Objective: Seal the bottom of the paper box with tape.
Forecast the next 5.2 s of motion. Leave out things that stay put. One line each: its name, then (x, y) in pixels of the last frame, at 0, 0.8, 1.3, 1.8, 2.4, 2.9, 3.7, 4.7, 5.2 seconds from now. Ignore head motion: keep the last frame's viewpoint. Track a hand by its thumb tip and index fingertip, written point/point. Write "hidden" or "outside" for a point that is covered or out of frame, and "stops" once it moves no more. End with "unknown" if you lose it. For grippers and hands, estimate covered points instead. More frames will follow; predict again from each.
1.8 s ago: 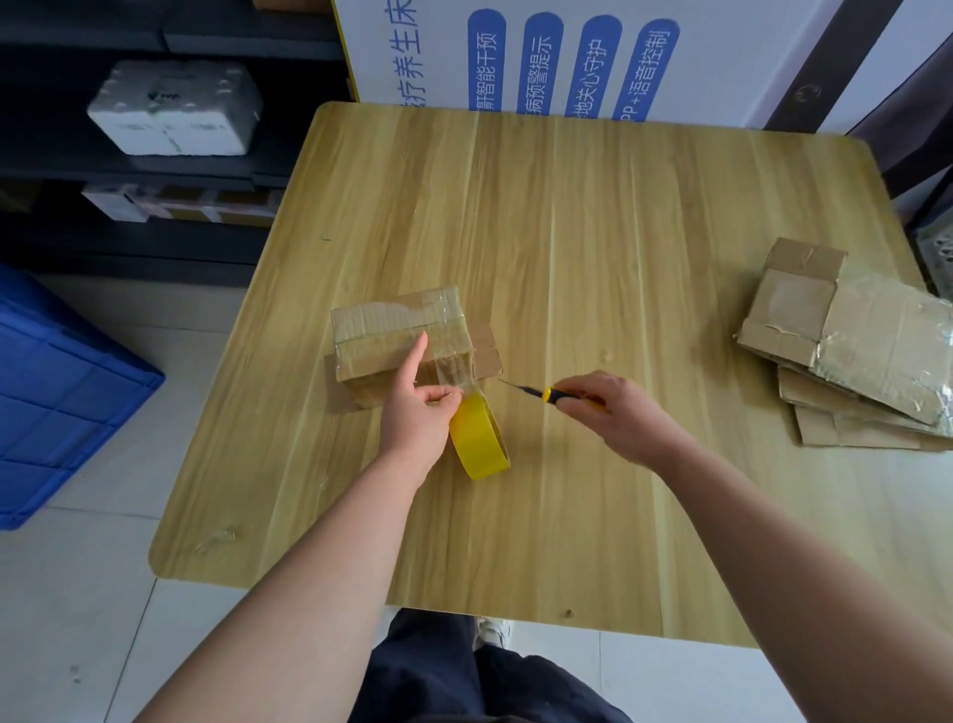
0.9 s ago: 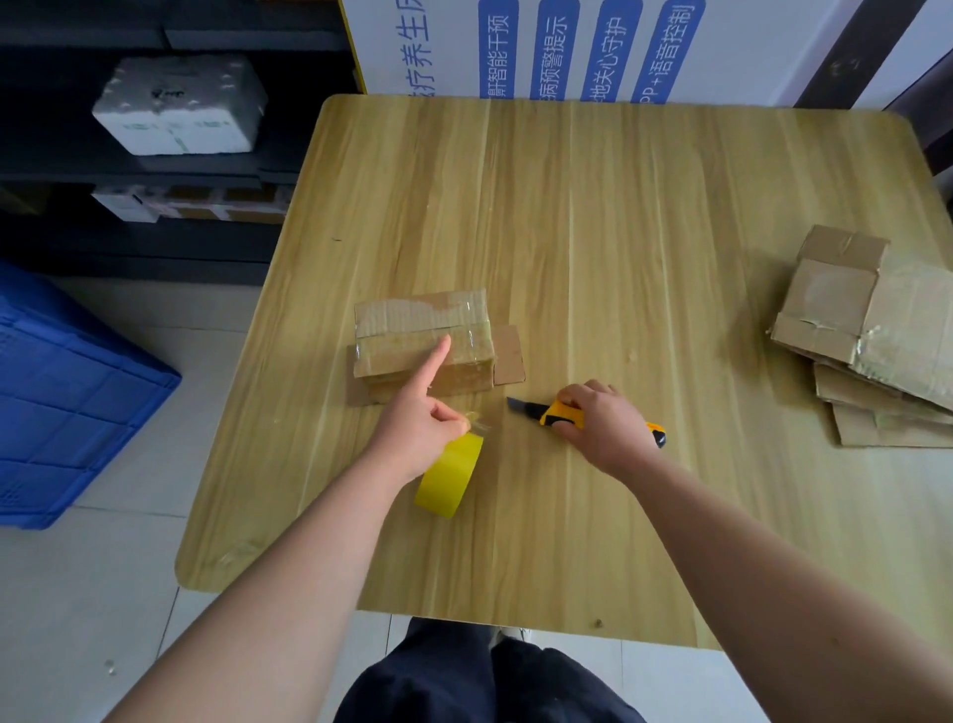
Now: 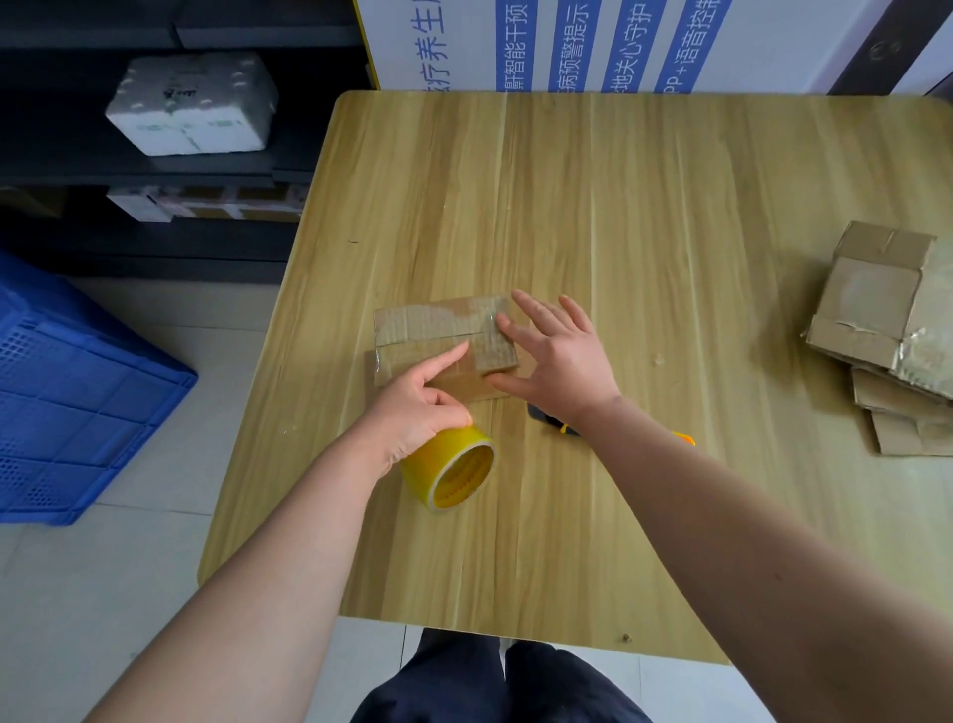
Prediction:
small taped cardboard box: (444, 346) (441, 364) (433, 373) (433, 373) (433, 373) (433, 373) (433, 373) (433, 373) (444, 384)
yellow tape roll: (448, 465) (448, 472) (428, 410) (428, 483) (429, 480) (434, 478) (438, 472) (438, 467) (436, 480)
left hand: (472, 418)/(475, 340) (440, 402)/(435, 401) (392, 339)/(385, 336) (349, 327)/(343, 324) (364, 334)/(363, 332) (369, 336)/(363, 335) (366, 331)/(365, 338) (380, 353)/(385, 347) (391, 364)/(392, 356)
right hand: (491, 385)/(504, 325) (500, 387)/(479, 302) (424, 412)/(469, 454) (426, 455)/(439, 498) (422, 443)/(434, 481) (426, 441)/(437, 477) (429, 435)/(438, 464) (427, 444)/(436, 475) (442, 460)/(434, 483)

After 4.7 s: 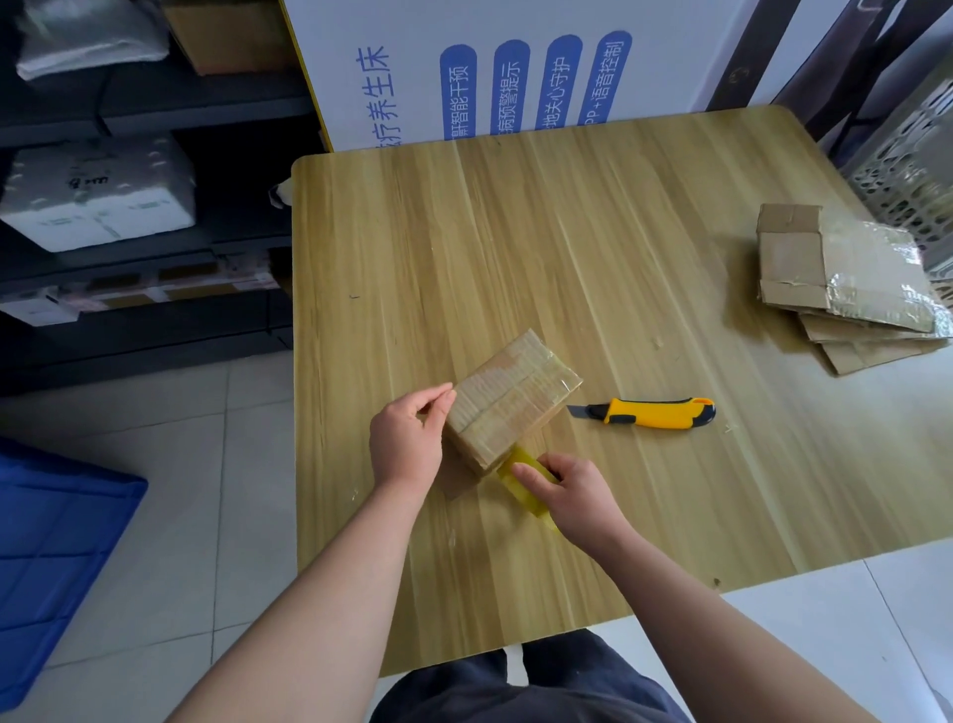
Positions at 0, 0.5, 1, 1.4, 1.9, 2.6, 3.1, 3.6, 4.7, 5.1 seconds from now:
yellow tape roll: (529, 480) (530, 492) (527, 490) (533, 494) (542, 506) (532, 500) (531, 501) (513, 500) (458, 513) (411, 501)
yellow and black utility knife: (646, 411) (646, 411) (646, 411) (646, 411) (646, 411) (655, 433) (618, 434) (632, 458) hidden hidden
left hand: (447, 390)/(444, 385) (460, 397)/(447, 392) (484, 430)/(435, 424) (505, 450)/(488, 474) (489, 441)/(526, 463) (518, 465)/(506, 471) (514, 459)/(505, 466) (507, 461)/(499, 464) (455, 485)/(445, 488) (425, 500)/(389, 480)
right hand: (514, 461)/(526, 488) (532, 472)/(527, 496) (529, 477)/(525, 496) (544, 489)/(534, 499) (550, 494)/(545, 508) (630, 435)/(620, 415) (581, 436)/(564, 435) (602, 463)/(589, 444) (506, 438)/(507, 390) (507, 438)/(507, 389)

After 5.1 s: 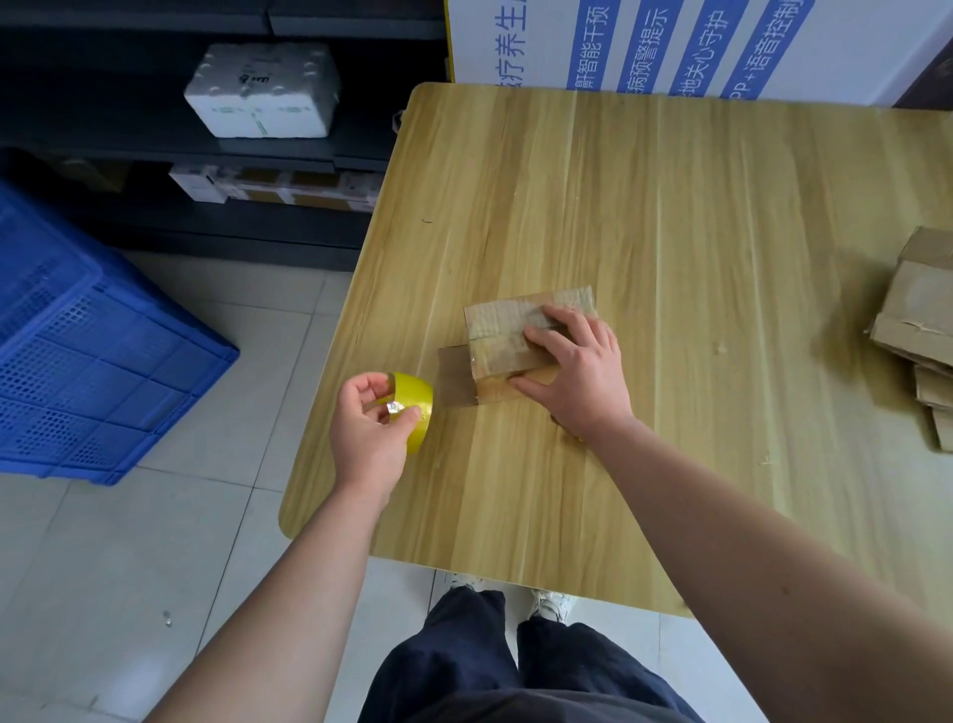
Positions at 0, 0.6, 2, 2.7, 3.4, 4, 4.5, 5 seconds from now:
small taped cardboard box: (526, 343) (524, 343) (575, 299) (581, 311) (590, 272) (548, 152) (537, 123) (542, 135)
yellow tape roll: (408, 411) (431, 434) (398, 425) stops
left hand: (417, 411)/(390, 381) (451, 411)/(431, 383) (524, 294)/(511, 277) (532, 337)/(498, 274) (543, 292)/(551, 279) (508, 154)/(494, 182) (502, 120)/(494, 123) (534, 104)/(530, 99)
right hand: (513, 384)/(530, 338) (535, 373)/(534, 323) (642, 335)/(649, 293) (655, 298)/(653, 304) (622, 306)/(645, 268) (579, 168)/(586, 155) (561, 134)/(569, 126) (599, 120)/(610, 109)

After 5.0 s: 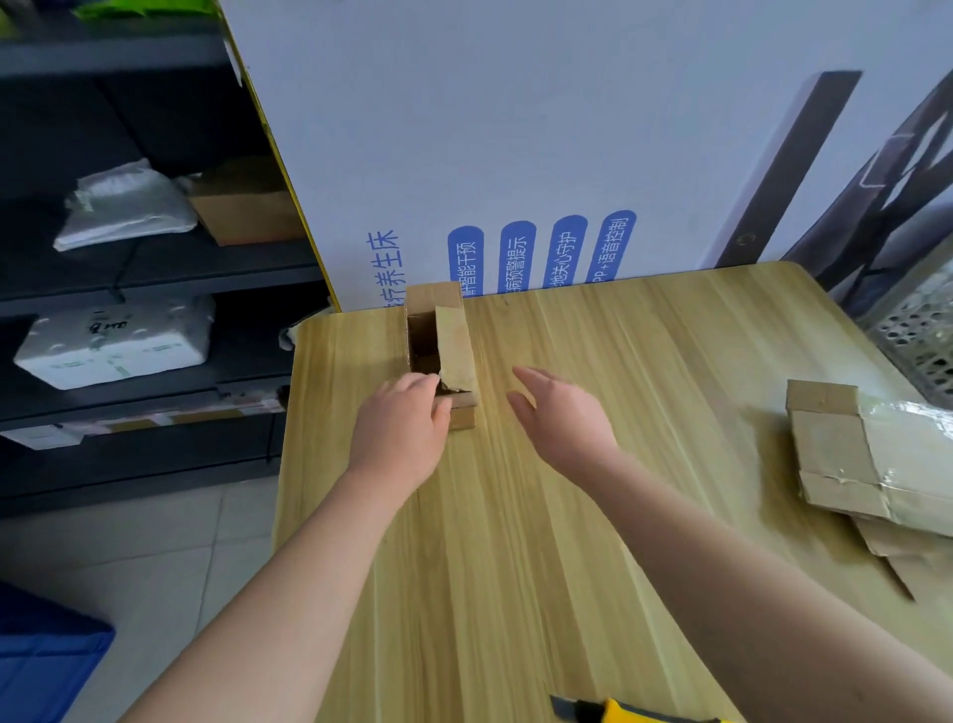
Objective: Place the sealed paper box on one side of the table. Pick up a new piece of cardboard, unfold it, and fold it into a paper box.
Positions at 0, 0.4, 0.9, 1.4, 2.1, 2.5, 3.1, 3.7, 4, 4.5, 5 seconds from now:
foldable brown cardboard box: (877, 458) (877, 458) (877, 458) (877, 458) (877, 458) (877, 458) (873, 465) (860, 465) (903, 443) outside outside
left hand: (443, 391)/(436, 375) (680, 495)/(658, 459) outside outside outside outside outside/(929, 509) outside/(932, 502) outside outside outside
right hand: (511, 390)/(516, 366) (722, 507)/(726, 454) outside outside outside outside outside/(942, 406) outside/(907, 401) outside outside outside

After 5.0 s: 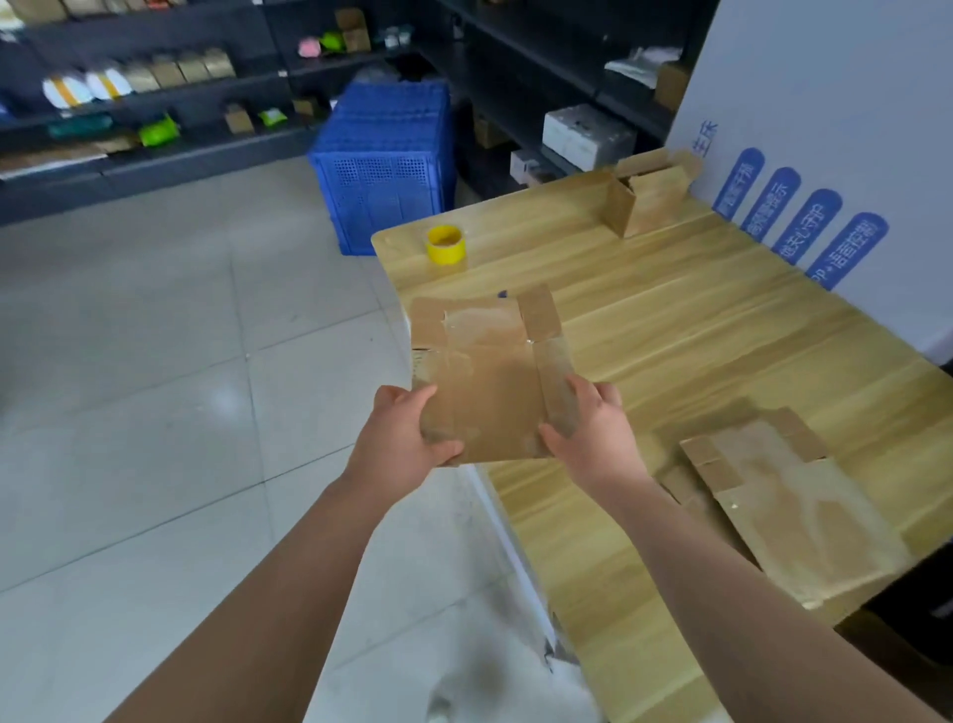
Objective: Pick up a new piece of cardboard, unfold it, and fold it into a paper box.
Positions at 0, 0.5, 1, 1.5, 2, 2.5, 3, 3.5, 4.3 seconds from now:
foldable brown cardboard box: (490, 379) (453, 302) (480, 260) (501, 249) (514, 258) (521, 230) (505, 238) (482, 247) (469, 236)
left hand: (463, 438)/(431, 377) (415, 343)/(401, 296) (439, 280)/(440, 244) (452, 262)/(471, 236) (463, 273)/(483, 251) (491, 221)/(499, 219) (513, 189)/(526, 181) (494, 191)/(499, 205) (472, 195)/(484, 183)
right hand: (544, 422)/(571, 371) (485, 336)/(514, 301) (503, 283)/(529, 262) (505, 268)/(543, 253) (516, 267)/(548, 264) (520, 246)/(523, 249) (516, 244)/(521, 241) (498, 247)/(508, 242) (483, 252)/(474, 254)

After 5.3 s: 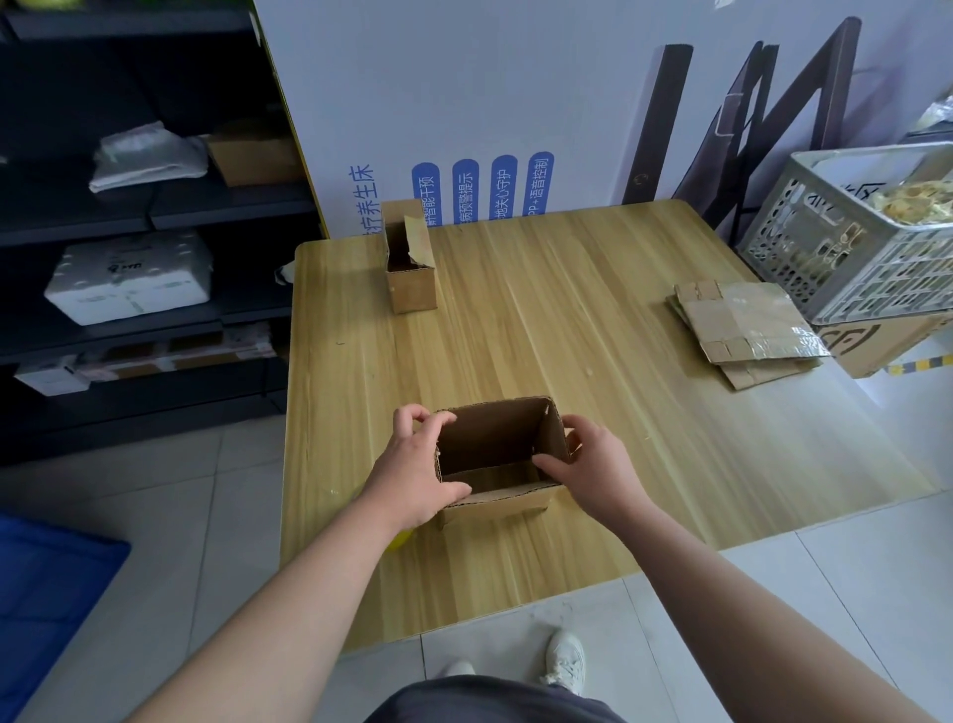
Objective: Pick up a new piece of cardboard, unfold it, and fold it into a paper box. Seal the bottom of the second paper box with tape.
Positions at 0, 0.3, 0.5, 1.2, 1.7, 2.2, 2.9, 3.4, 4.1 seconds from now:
yellow tape roll: (398, 535) (398, 535) (398, 535) (398, 535) (398, 535) (398, 535) (385, 513) (396, 434) (469, 423)
foldable brown cardboard box: (497, 456) (495, 449) (494, 446) (497, 458) (496, 462) (492, 467) (489, 467) (489, 467) (492, 487)
left hand: (472, 483)/(452, 414) (472, 484)/(457, 394) (473, 481)/(452, 390) (456, 468)/(451, 434) (454, 467)/(457, 425) (451, 464)/(455, 432) (406, 547)/(366, 472) (412, 471)/(384, 419) (487, 457)/(446, 403)
right hand: (537, 451)/(553, 416) (528, 455)/(537, 423) (544, 445)/(533, 434) (555, 453)/(546, 432) (550, 457)/(532, 422) (542, 460)/(533, 427) (507, 481)/(502, 428) (506, 481)/(502, 429) (490, 450)/(480, 429)

